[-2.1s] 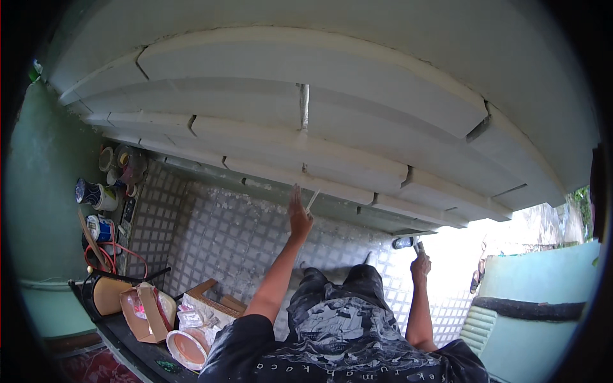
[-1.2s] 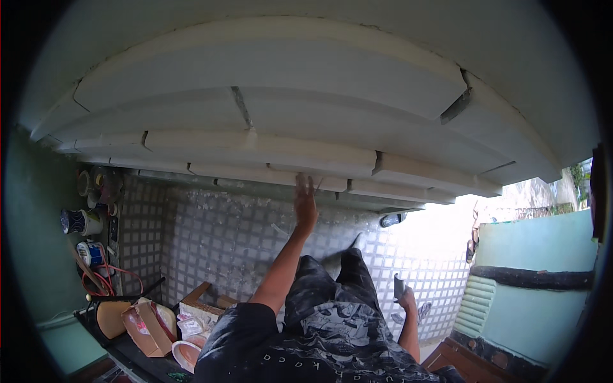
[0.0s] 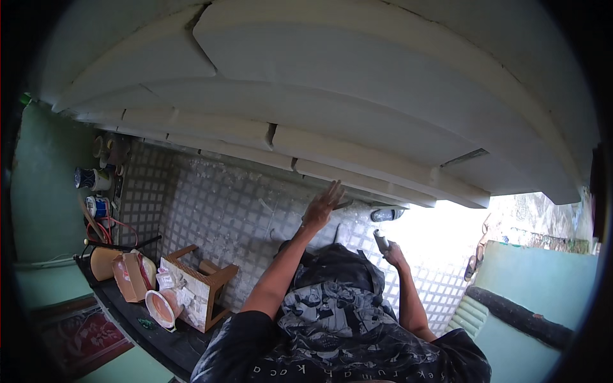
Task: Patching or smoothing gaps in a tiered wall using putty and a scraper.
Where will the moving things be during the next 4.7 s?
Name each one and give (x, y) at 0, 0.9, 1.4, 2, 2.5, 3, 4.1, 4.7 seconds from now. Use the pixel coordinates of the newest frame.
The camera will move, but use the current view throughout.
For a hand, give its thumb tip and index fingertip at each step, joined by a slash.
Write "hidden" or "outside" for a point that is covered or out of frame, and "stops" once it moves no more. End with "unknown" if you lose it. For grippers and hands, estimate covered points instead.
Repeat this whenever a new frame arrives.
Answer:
metal putty scraper: (337, 206) (270, 183) (282, 221) (278, 214) (281, 209) (277, 210) (276, 228) (254, 228)
folded sandpaper sheet: (381, 241) (375, 217) (325, 181) (451, 220) (427, 209) (427, 209) (327, 190) (352, 187)
left hand: (325, 207)/(340, 187) (270, 195)/(265, 173) (271, 237)/(276, 216) (279, 231)/(286, 215) (286, 226)/(293, 209) (289, 227)/(289, 205) (275, 218)/(271, 210) (257, 226)/(250, 219)
right hand: (381, 249)/(381, 245) (373, 230)/(369, 217) (326, 190)/(325, 174) (443, 233)/(449, 221) (416, 219)/(424, 208) (414, 218)/(420, 204) (324, 195)/(322, 188) (362, 198)/(350, 182)

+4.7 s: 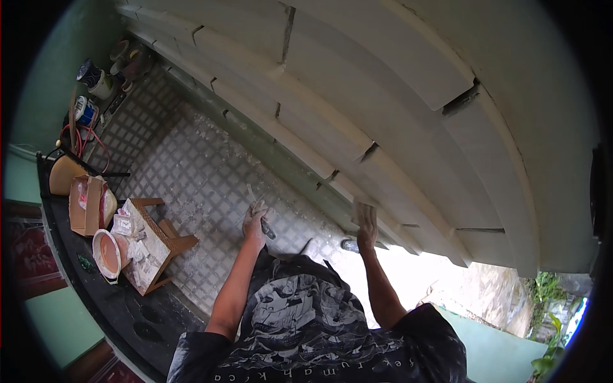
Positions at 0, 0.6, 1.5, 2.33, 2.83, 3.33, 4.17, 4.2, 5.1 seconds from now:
metal putty scraper: (259, 213) (301, 212) (272, 225) (267, 197) (353, 182) (350, 160) (314, 197) (305, 203) (203, 213)
folded sandpaper sheet: (363, 214) (396, 232) (374, 246) (427, 225) (466, 281) (447, 267) (422, 205) (415, 201) (316, 163)
left hand: (264, 213)/(257, 203) (310, 216)/(307, 199) (284, 227)/(278, 216) (281, 211)/(279, 190) (343, 181)/(371, 171) (339, 176)/(359, 153) (319, 215)/(321, 190) (311, 220)/(312, 198) (217, 226)/(212, 206)
right hand: (366, 225)/(364, 208) (393, 245)/(395, 228) (376, 255)/(371, 243) (426, 234)/(432, 219) (461, 285)/(469, 278) (440, 268)/(442, 264) (417, 228)/(411, 210) (415, 225)/(409, 209) (314, 176)/(312, 161)

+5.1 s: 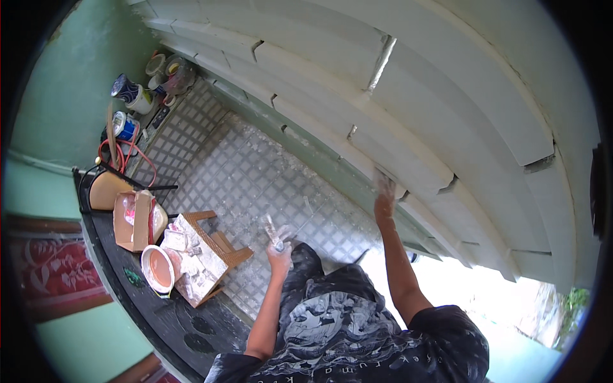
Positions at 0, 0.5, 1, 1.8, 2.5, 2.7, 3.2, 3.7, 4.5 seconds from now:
metal putty scraper: (273, 235) (251, 196) (321, 161) (326, 159) (284, 183) (312, 206) (345, 165) (398, 219) (375, 195)
folded sandpaper sheet: (383, 182) (357, 197) (332, 174) (333, 172) (308, 163) (290, 148) (311, 144) (316, 156) (314, 155)
left hand: (288, 247)/(283, 228) (268, 211)/(265, 189) (322, 175)/(322, 170) (331, 173)/(330, 172) (298, 167)/(310, 163) (292, 157)/(296, 144) (304, 149)/(311, 142) (303, 151)/(316, 150) (307, 146)/(316, 145)
right hand: (381, 195)/(380, 180) (357, 204)/(357, 189) (333, 176)/(331, 171) (329, 179)/(347, 183) (274, 201)/(290, 195) (301, 214)/(316, 208) (337, 176)/(346, 168) (384, 222)/(395, 218) (363, 203)/(375, 198)

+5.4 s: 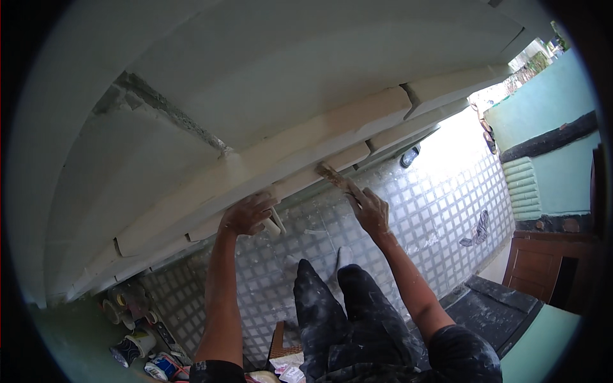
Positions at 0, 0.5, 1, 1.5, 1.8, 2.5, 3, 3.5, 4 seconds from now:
metal putty scraper: (339, 181) (336, 186) (394, 175) (406, 174) (354, 178) (378, 173) (302, 198) (301, 209) (292, 200)
folded sandpaper sheet: (273, 224) (274, 222) (274, 223) (275, 222) (272, 223) (275, 224) (277, 222) (274, 252) (273, 325)
left hand: (261, 226)/(264, 216) (262, 226)/(264, 216) (261, 226)/(266, 215) (260, 226)/(264, 214) (259, 226)/(263, 214) (261, 226)/(264, 215) (263, 225)/(268, 214) (274, 258)/(271, 247) (276, 326)/(271, 326)
right hand: (351, 197)/(353, 180) (340, 203)/(334, 202) (384, 190)/(382, 188) (392, 187)/(390, 186) (361, 203)/(363, 185) (378, 188)/(380, 176) (312, 222)/(312, 204) (307, 227)/(307, 208) (297, 216)/(299, 199)

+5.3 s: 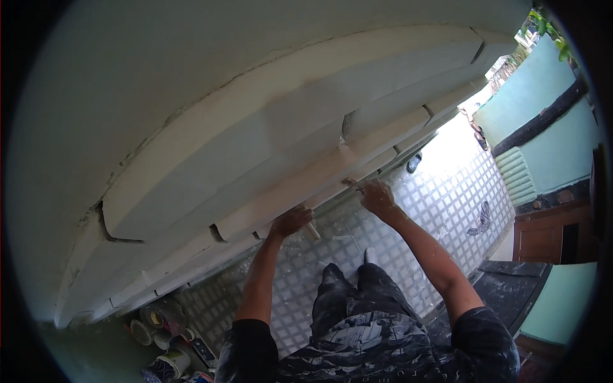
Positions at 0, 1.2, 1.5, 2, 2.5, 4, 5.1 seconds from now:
metal putty scraper: (355, 186) (360, 182) (368, 178) (364, 178) (369, 176) (381, 169) (382, 165)
left hand: (303, 224)/(306, 219) (302, 222)/(308, 218) (301, 222)/(306, 219) (302, 222)/(308, 218) (300, 224)/(306, 220) (295, 228)/(303, 221) (292, 233)/(302, 222)
right hand: (358, 191)/(361, 188) (365, 187)/(366, 184) (371, 182)/(375, 178) (368, 184)/(370, 179) (375, 178)/(378, 176) (386, 175)/(389, 172) (387, 171)/(387, 167)

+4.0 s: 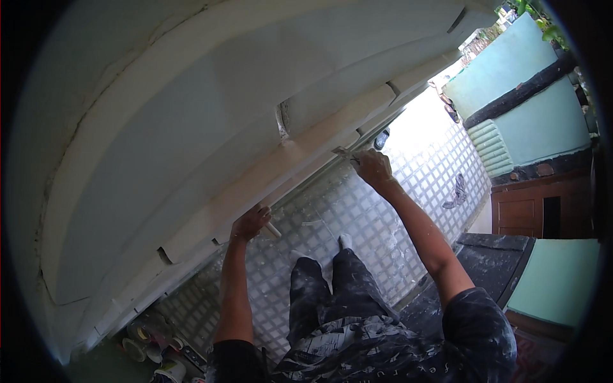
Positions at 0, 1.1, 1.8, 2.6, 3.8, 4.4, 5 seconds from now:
metal putty scraper: (347, 155) (348, 150) (358, 147) (359, 144) (361, 132) (406, 229) (360, 199)
folded sandpaper sheet: (271, 231) (270, 231) (272, 231) (271, 232) (266, 232) (275, 321) (297, 255)
left hand: (260, 224)/(267, 216) (258, 230)/(266, 217) (259, 231)/(268, 218) (261, 232)/(269, 218) (258, 232)/(265, 216) (274, 313)/(279, 313) (298, 264)/(287, 248)
right hand: (353, 161)/(356, 158) (354, 157)/(354, 153) (362, 148)/(365, 147) (362, 145)/(367, 144) (359, 149)/(366, 148) (401, 235)/(403, 222) (362, 211)/(355, 195)

